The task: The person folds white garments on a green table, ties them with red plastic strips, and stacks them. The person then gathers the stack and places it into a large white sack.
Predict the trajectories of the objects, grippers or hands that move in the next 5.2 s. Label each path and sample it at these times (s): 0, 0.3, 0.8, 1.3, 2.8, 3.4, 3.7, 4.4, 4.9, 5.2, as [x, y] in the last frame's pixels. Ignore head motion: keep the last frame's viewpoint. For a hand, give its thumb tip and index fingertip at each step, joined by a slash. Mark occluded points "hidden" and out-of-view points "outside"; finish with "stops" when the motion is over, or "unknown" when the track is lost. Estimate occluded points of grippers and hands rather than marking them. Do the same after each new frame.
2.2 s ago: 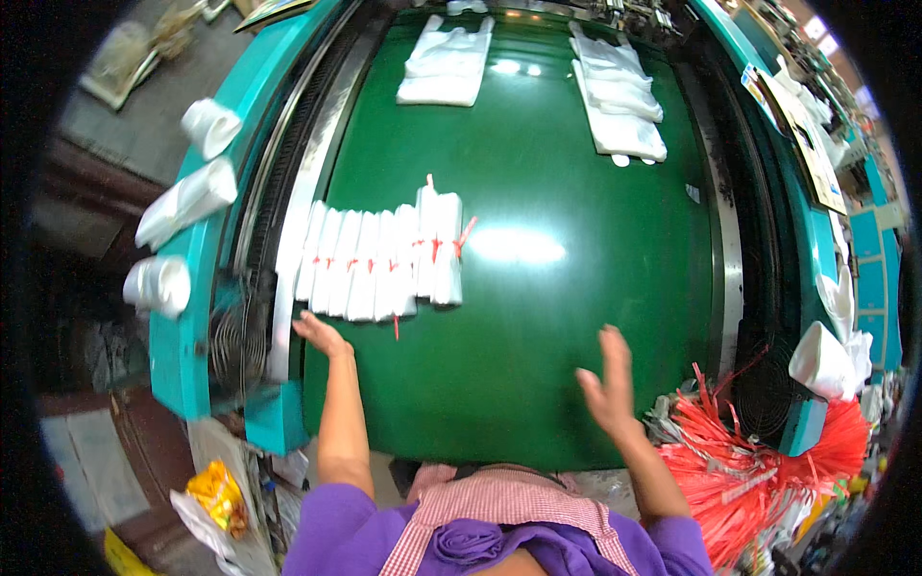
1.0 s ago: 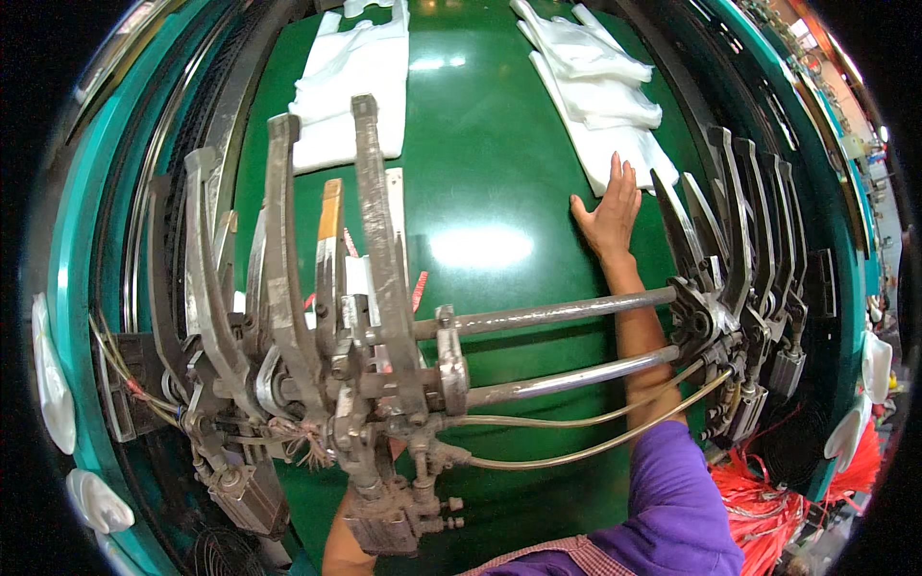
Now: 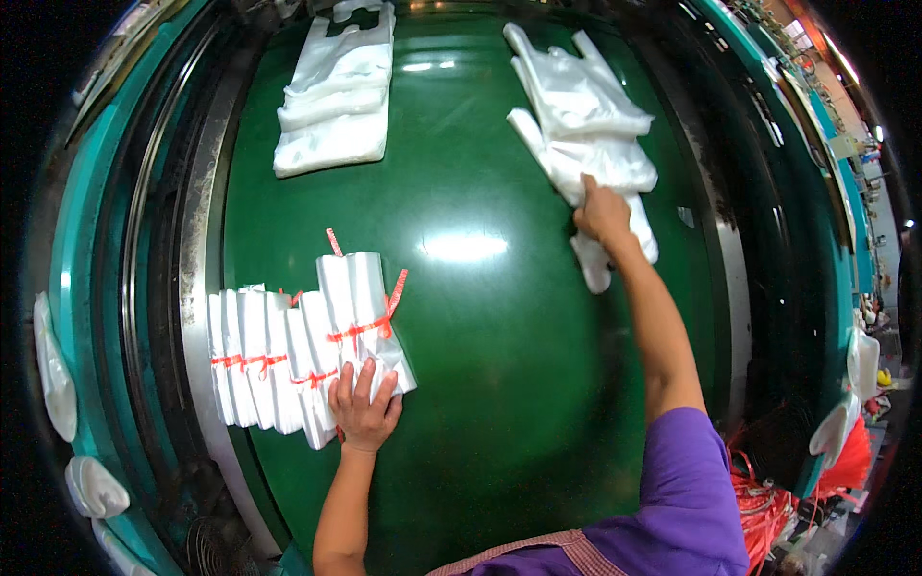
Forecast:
bundle of white plastic bags: [579, 94] [579, 197] [595, 390] [523, 351] [499, 535] [499, 508] [502, 516] [493, 554] [513, 551] [512, 541]
bundle of white plastic bags: [612, 223] [549, 363] [481, 403] [598, 193] [638, 265] stops
left hand: [393, 393]/[391, 375] [425, 433]/[409, 417] [510, 453]/[503, 435] [476, 369]/[464, 332] [462, 521]/[462, 514] [480, 513]/[496, 506] [488, 504]/[488, 496] [464, 527]/[469, 520] [479, 520]/[490, 509] [461, 508]/[460, 497]
right hand: [586, 207]/[586, 178] [551, 313]/[563, 261] [563, 431]/[590, 403] [560, 274]/[559, 261] [552, 522]/[535, 530] [508, 474]/[513, 449] [496, 502]/[504, 479] [521, 520]/[501, 521] [526, 542]/[528, 506] [519, 506]/[526, 490]

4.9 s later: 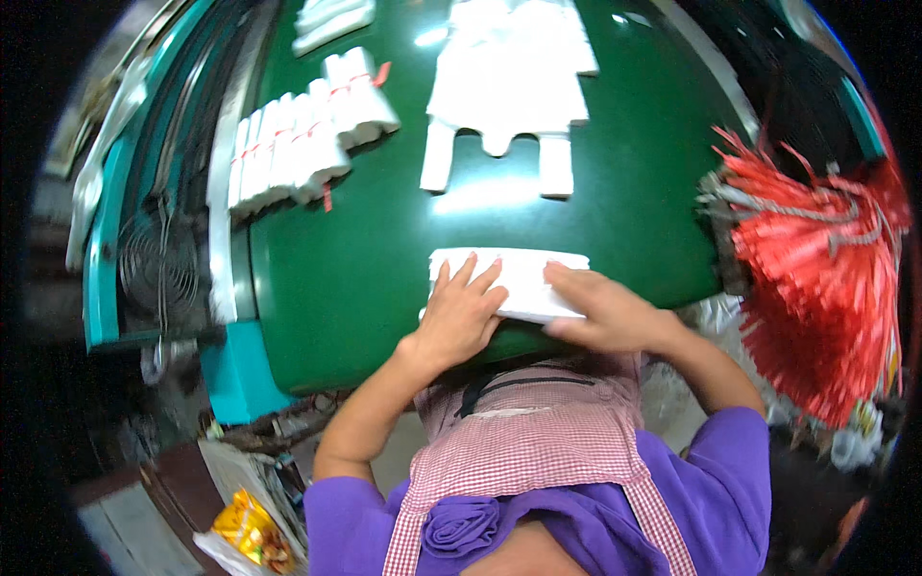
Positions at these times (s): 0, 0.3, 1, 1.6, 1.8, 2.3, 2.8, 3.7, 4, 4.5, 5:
bundle of white plastic bags: [519, 284] [521, 278] [472, 310] [498, 301] [506, 298] [516, 290] [468, 277] [468, 277] [462, 270] [485, 287] [492, 275]
red plastic strip: hidden hidden [629, 153] [480, 251] [461, 260] [501, 319] [444, 315] [467, 233] [450, 221] [512, 285] [512, 290]
left hand: [490, 317]/[500, 292] [461, 289]/[457, 269] [448, 317]/[448, 297] [500, 279]/[507, 250] [477, 275]/[482, 260] [484, 310]/[480, 313] [385, 237]/[378, 242] [482, 219]/[483, 224] [465, 211]/[464, 220] [502, 291]/[494, 288] [501, 301]/[496, 297]
right hand: [556, 333]/[549, 280] [536, 275]/[543, 260] [541, 192]/[535, 196] [510, 251]/[497, 267] [507, 307]/[496, 291] [480, 287]/[461, 286] [494, 322]/[506, 314] [480, 180]/[467, 164] [504, 274]/[501, 263] [515, 266]/[489, 257] [510, 286]/[493, 282]

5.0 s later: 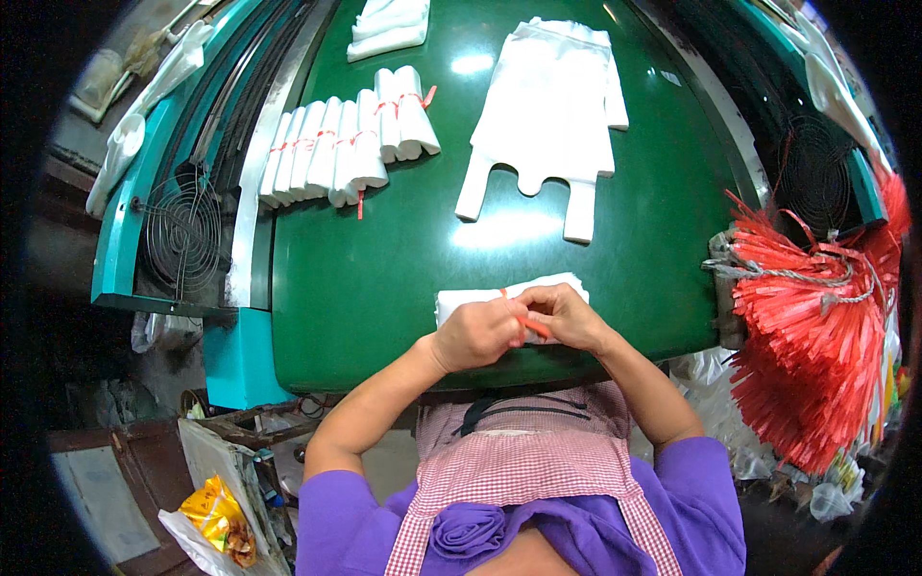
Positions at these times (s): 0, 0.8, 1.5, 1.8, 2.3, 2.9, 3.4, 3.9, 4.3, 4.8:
bundle of white plastic bags: [511, 305] [440, 105] [430, 102] stops
bundle of white plastic bags: [545, 115] [545, 115] [523, 224] [512, 264] [508, 249] [515, 238] [522, 288] [525, 300] [525, 321] [531, 336]
red plastic strip: [527, 321] [440, 93] [432, 87] stops
left hand: [513, 331]/[510, 327] [388, 222]/[367, 195] [465, 352]/[472, 303] [435, 382]/[459, 359] [500, 315]/[506, 300] [502, 293]/[507, 267] [488, 324]/[495, 310] [501, 313]/[512, 300] [487, 358]/[497, 332] [522, 338]/[518, 315]
right hand: [522, 319]/[507, 313] [436, 107]/[449, 86] [530, 328]/[525, 294] [586, 379]/[565, 341] [526, 311]/[526, 300] [517, 320]/[520, 274] [586, 283]/[560, 269] [569, 326]/[540, 310] [539, 358]/[545, 325] [723, 185]/[710, 185]

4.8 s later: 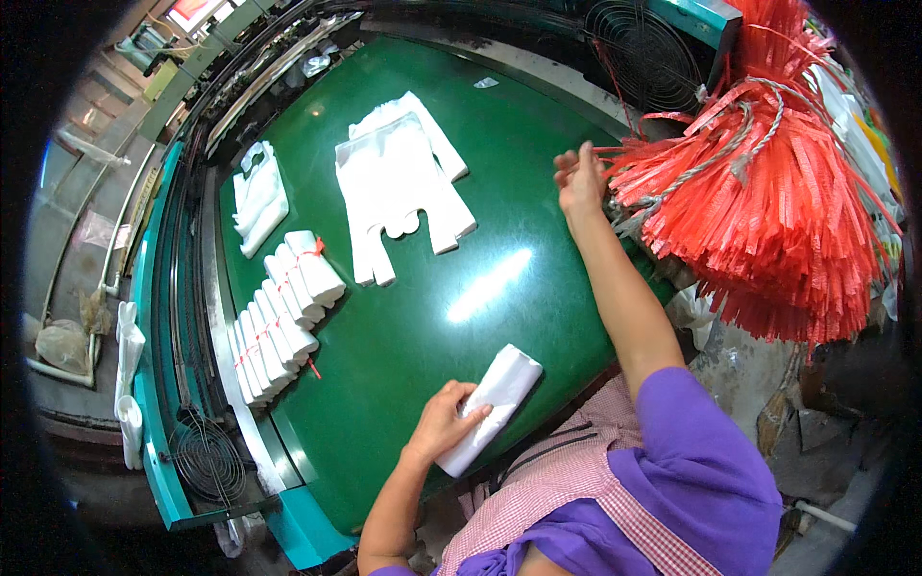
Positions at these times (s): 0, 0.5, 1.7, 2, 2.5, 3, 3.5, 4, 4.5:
bundle of white plastic bags: [490, 406] [409, 426] [456, 402] [453, 424] [322, 248] stops
bundle of white plastic bags: [393, 180] [393, 180] [393, 180] [393, 180] [393, 180] [416, 256] [463, 339] [463, 347] [446, 337]
red plastic strip: [608, 150] [426, 326] [444, 418] [434, 405] [327, 233] stops
left hand: [487, 410]/[476, 392] [403, 426]/[408, 408] [455, 412]/[450, 414] [400, 378]/[394, 382] [359, 379]/[345, 372] [368, 387]/[347, 374] [477, 450]/[475, 436] [480, 416]/[476, 398] [461, 373]/[454, 367]
right hand: [580, 145]/[570, 154] [506, 462]/[504, 455] [451, 400]/[450, 396] [481, 431]/[450, 414] [336, 256]/[330, 237] [460, 324]/[450, 313] [593, 375]/[553, 367] [505, 399]/[506, 387] [492, 395]/[467, 355]

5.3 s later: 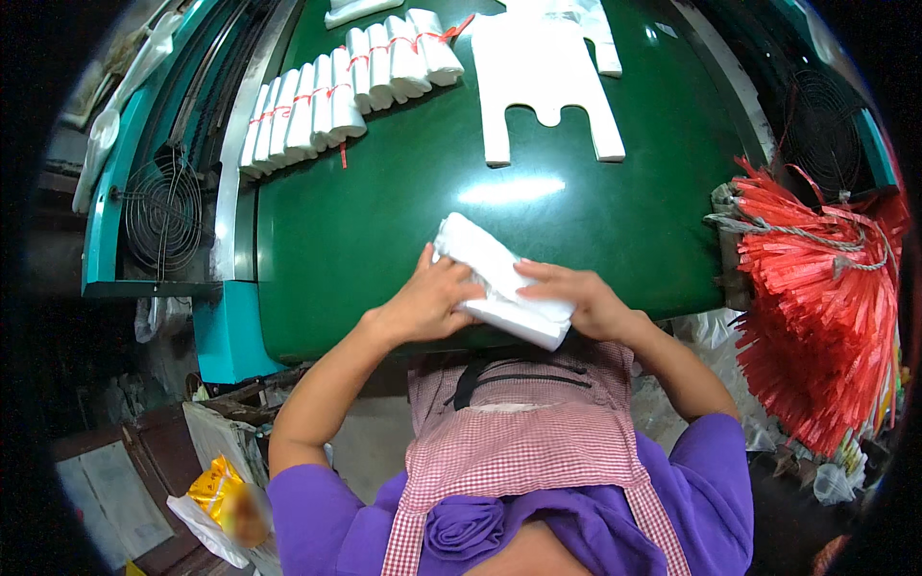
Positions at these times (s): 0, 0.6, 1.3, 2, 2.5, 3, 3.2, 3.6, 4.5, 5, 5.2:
bundle of white plastic bags: [498, 281] [520, 270] [524, 295] [484, 298] [507, 272] [493, 276] [477, 276] [474, 48] [449, 39] stops
bundle of white plastic bags: [536, 65] [536, 65] [536, 65] [536, 65] [536, 65] [536, 65] [536, 65] [536, 65] [540, 207] [542, 216] [544, 202]
red plastic strip: hidden hidden [744, 170] [448, 225] [426, 220] [447, 251] [442, 244] [474, 36] [451, 30] stops
left hand: [464, 318]/[479, 303] [488, 313]/[503, 286] [501, 303]/[502, 280] [485, 275]/[498, 247] [460, 247]/[457, 255] [442, 241]/[441, 239] [412, 206]/[407, 199] [370, 201]/[357, 184] [465, 356]/[487, 323] [526, 278]/[532, 262] [531, 276]/[537, 257]
right hand: [549, 303]/[524, 274] [544, 322]/[545, 271] [727, 144]/[715, 138] [509, 277]/[494, 279] [477, 308]/[480, 305] [478, 300]/[477, 291] [482, 300]/[465, 276] [456, 51]/[475, 28] [577, 323]/[566, 274] [600, 324]/[588, 311] [558, 281]/[555, 266]

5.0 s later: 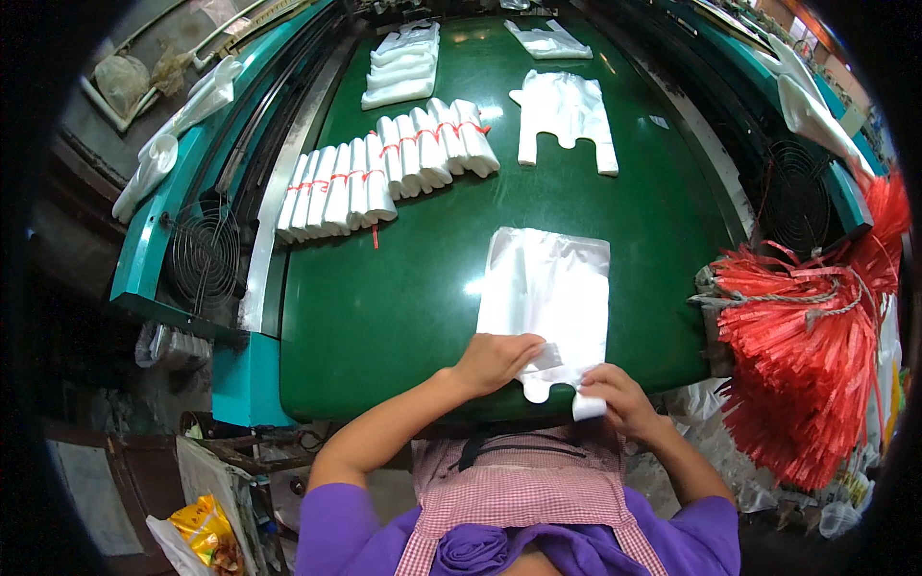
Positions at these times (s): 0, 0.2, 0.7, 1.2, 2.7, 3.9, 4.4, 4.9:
bundle of white plastic bags: [547, 305] [549, 293] [546, 289] [550, 274] [529, 332] [502, 361] [534, 348] [522, 344]
red plastic strip: hidden hidden hidden hidden hidden [492, 297] [468, 297] [478, 325]
left hand: [531, 359]/[537, 345] [535, 358]/[542, 341] [545, 339]/[539, 333] [535, 326]/[539, 312] [498, 318]/[495, 306] [506, 348]/[516, 331] [493, 321]/[487, 323] [468, 319]/[458, 323]
right hand: [595, 400]/[585, 388] [559, 363]/[556, 349] [556, 325]/[556, 282] [563, 372]/[560, 339] [549, 311]/[555, 304] [531, 334]/[517, 351] [486, 369]/[496, 367] [490, 356]/[495, 355]

